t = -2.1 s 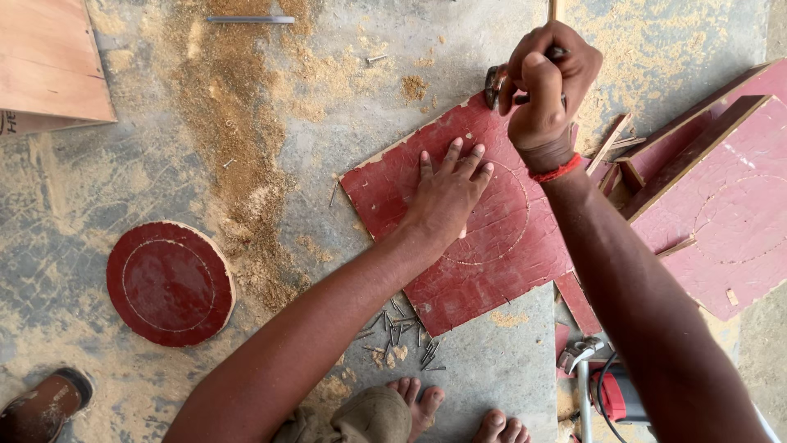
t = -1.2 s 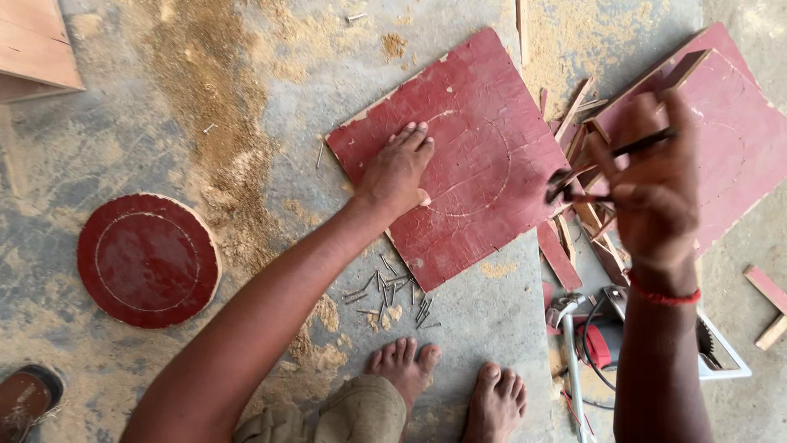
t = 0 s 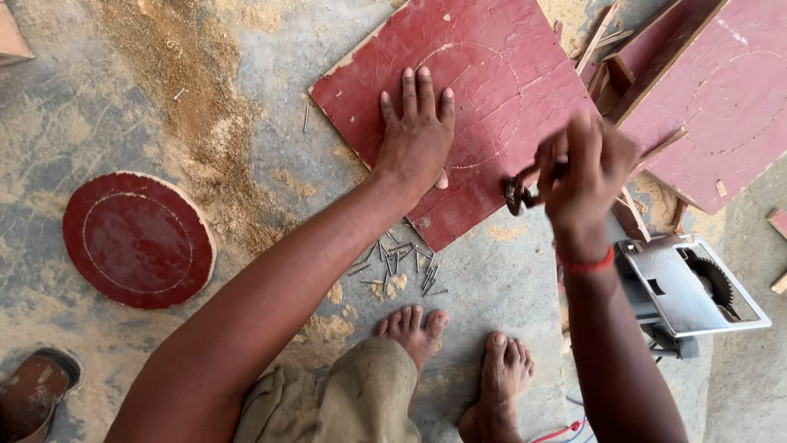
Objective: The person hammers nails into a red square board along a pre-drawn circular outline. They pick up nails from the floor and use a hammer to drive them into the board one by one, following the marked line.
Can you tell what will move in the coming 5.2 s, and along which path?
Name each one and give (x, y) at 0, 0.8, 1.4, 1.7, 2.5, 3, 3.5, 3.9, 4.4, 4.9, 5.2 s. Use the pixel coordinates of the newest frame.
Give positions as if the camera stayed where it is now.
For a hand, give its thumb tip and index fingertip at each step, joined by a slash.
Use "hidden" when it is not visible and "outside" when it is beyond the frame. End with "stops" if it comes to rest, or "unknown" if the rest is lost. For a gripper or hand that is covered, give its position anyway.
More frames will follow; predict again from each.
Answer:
red square board with circle outline: (460, 107) (460, 107) (460, 107) (460, 107) (460, 107) (460, 107) (460, 107) (501, 100) (516, 96) stops
orange-handled pincers: (530, 187) (522, 282) (473, 297) (464, 331) (661, 342) (545, 285) (512, 234) (655, 292) (544, 226) (393, 144) (383, 138)
left hand: (442, 187)/(447, 87) (449, 196)/(453, 92) (435, 251)/(439, 159) (421, 305)/(420, 226) (494, 201)/(497, 91) (483, 193)/(489, 91) (482, 198)/(489, 99) (455, 137)/(465, 90) (421, 103)/(429, 68) (351, 103)/(355, 85) (338, 116)/(336, 111)
right hand: (584, 113)/(554, 158) (540, 328)/(573, 220) (542, 222)/(511, 263) (519, 251)/(507, 285) (754, 391)/(779, 238) (575, 344)/(637, 235) (631, 145)/(580, 185) outside (677, 255)/(664, 133) (448, 168)/(457, 34) (408, 81)/(377, 89)

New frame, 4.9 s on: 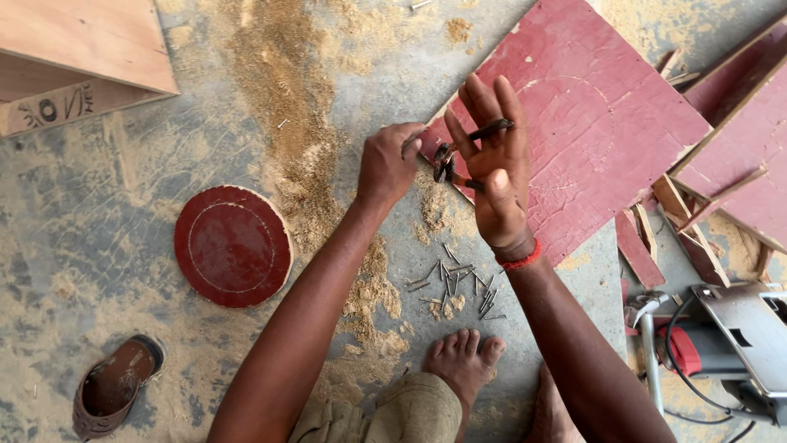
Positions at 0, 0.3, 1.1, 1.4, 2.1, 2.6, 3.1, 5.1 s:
red square board with circle outline: (559, 133) (559, 133) (569, 112) (559, 120) (555, 158) (604, 189) (595, 209) (504, 128)
orange-handled pincers: (456, 160) (447, 159) (445, 116) (445, 132) (447, 191) (540, 298) (580, 425) (650, 211)
left hand: (417, 139)/(421, 126) (407, 148)/(405, 145) (508, 195)/(507, 180) (519, 204)/(525, 192) (514, 231)/(511, 216) (505, 124)/(477, 121) (665, 148)/(614, 117) (579, 71)/(566, 33)
right hand: (496, 175)/(505, 87) (468, 118)/(444, 125) (479, 16)/(477, 48) (485, 52)/(479, 81) (482, 157)/(472, 143) (575, 241)/(574, 280) (544, 435)/(574, 418) (768, 154)/(713, 175)

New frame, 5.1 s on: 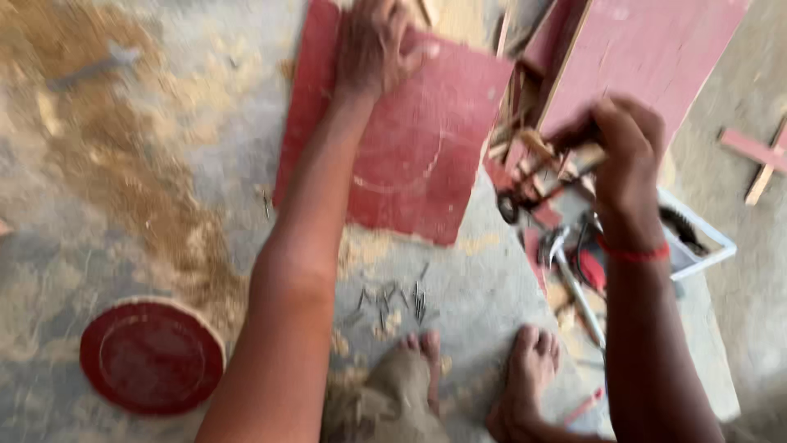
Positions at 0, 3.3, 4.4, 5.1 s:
orange-handled pincers: (531, 192) (607, 232) (497, 350) (497, 350)
left hand: (436, 60)/(410, 28) (443, 54)/(428, 19) (360, 296)/(363, 297) (414, 227)/(407, 217)
right hand: (601, 120)/(569, 144) (616, 184)/(585, 202) (569, 406)/(570, 395) (570, 288)/(576, 285)

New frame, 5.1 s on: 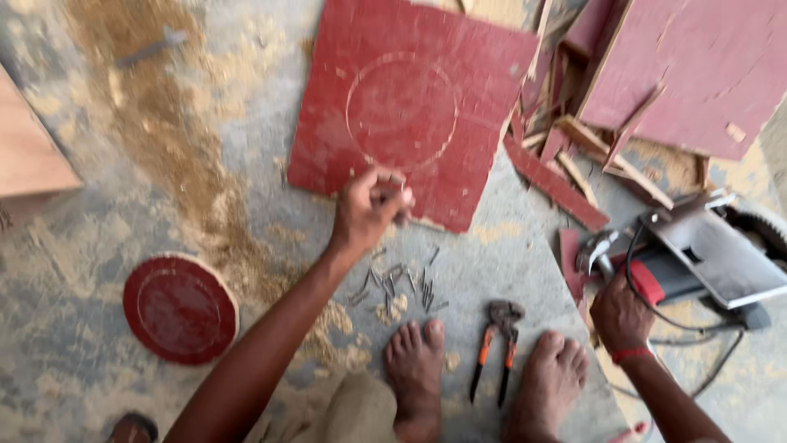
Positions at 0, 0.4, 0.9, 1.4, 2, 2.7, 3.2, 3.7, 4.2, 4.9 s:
steel claw hammer: (615, 289) (608, 300) (606, 313) (628, 258) (471, 216) (501, 201) (551, 233) (554, 237) (494, 219) (485, 219)
small steel nail: (401, 193) (390, 178) (376, 170) (379, 174) (369, 186) (391, 174) stops
small steel nail: hidden hidden hidden hidden hidden hidden hidden (411, 159) (406, 162) (397, 166)
left hand: (407, 195)/(403, 185) (390, 172)/(398, 163) (392, 163)/(391, 156) (390, 168)/(395, 155) (395, 175)/(385, 151) (378, 165)/(376, 153) (396, 239)/(390, 242) (413, 157)/(413, 151) (411, 162)/(408, 153) (381, 163)/(378, 138)
right hand: (604, 293)/(613, 292) (592, 299)/(612, 292) (601, 292)/(607, 293) (629, 272)/(603, 279) (485, 245)/(513, 252) (514, 234)/(536, 249) (556, 268)/(558, 290) (554, 274)/(564, 293) (503, 258)/(522, 263) (500, 257)/(526, 264)

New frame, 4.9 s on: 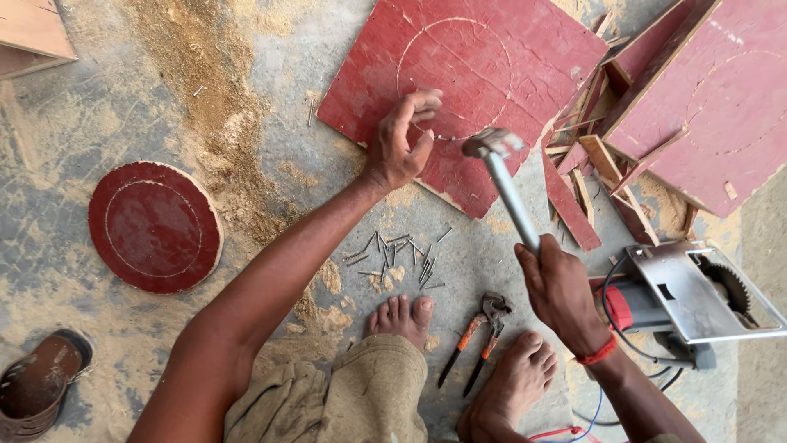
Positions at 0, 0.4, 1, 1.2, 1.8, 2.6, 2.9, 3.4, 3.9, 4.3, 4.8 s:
red square board with circle outline: (454, 79) (454, 79) (454, 79) (454, 79) (454, 79) (454, 79) (454, 79) (480, 104) (504, 104) stops
steel claw hammer: (516, 209) (579, 232) (573, 239) (567, 236) (548, 218) (572, 205) (539, 209) (590, 225) (559, 240) stops
small steel nail: hidden hidden (481, 120) (483, 119) (474, 130) (480, 145) stops
left hand: (425, 124)/(431, 96) (448, 229)/(447, 230) (476, 117)/(476, 111) (472, 118)/(473, 111) (466, 136)/(475, 103) (454, 128)/(464, 96) (446, 130)/(447, 107) (474, 160)/(473, 162) (457, 149)/(458, 145) (389, 212)/(394, 215) (441, 172)/(439, 161)
right hand: (518, 250)/(539, 262) (564, 271)/(565, 291) (558, 275)/(563, 293) (554, 276)/(560, 289) (541, 265)/(550, 273) (552, 253)/(556, 258) (535, 247)/(549, 260) (571, 263)/(572, 284) (550, 280)/(559, 299) stops

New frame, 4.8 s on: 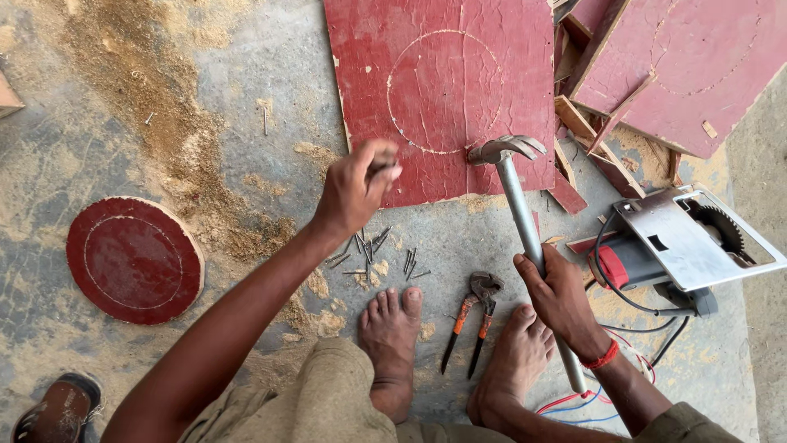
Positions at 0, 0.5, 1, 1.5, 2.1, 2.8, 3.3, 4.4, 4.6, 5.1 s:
steel claw hammer: (523, 218) (522, 219) (523, 219) (494, 205) (493, 204) (567, 233) (545, 224) (551, 219) (542, 216) (532, 218)
small steel nail: (389, 165) (418, 138) (420, 143) (419, 143) (422, 142) (404, 135) (404, 135) hidden hidden hidden
left hand: (395, 168)/(392, 157) (422, 142)/(421, 137) (423, 146)/(420, 141) (424, 151)/(427, 114) (430, 150)/(429, 118) (394, 140)/(409, 115) (397, 233)/(386, 228) (438, 152)/(438, 148) stops
right hand: (518, 258)/(533, 274) (517, 258)/(533, 272) (517, 258)/(534, 271) (492, 244)/(508, 248) (493, 239)/(508, 245) (528, 262)/(533, 270) (540, 261)/(551, 276) (543, 259)/(553, 281) (537, 257)/(547, 274) (527, 261)/(541, 275)

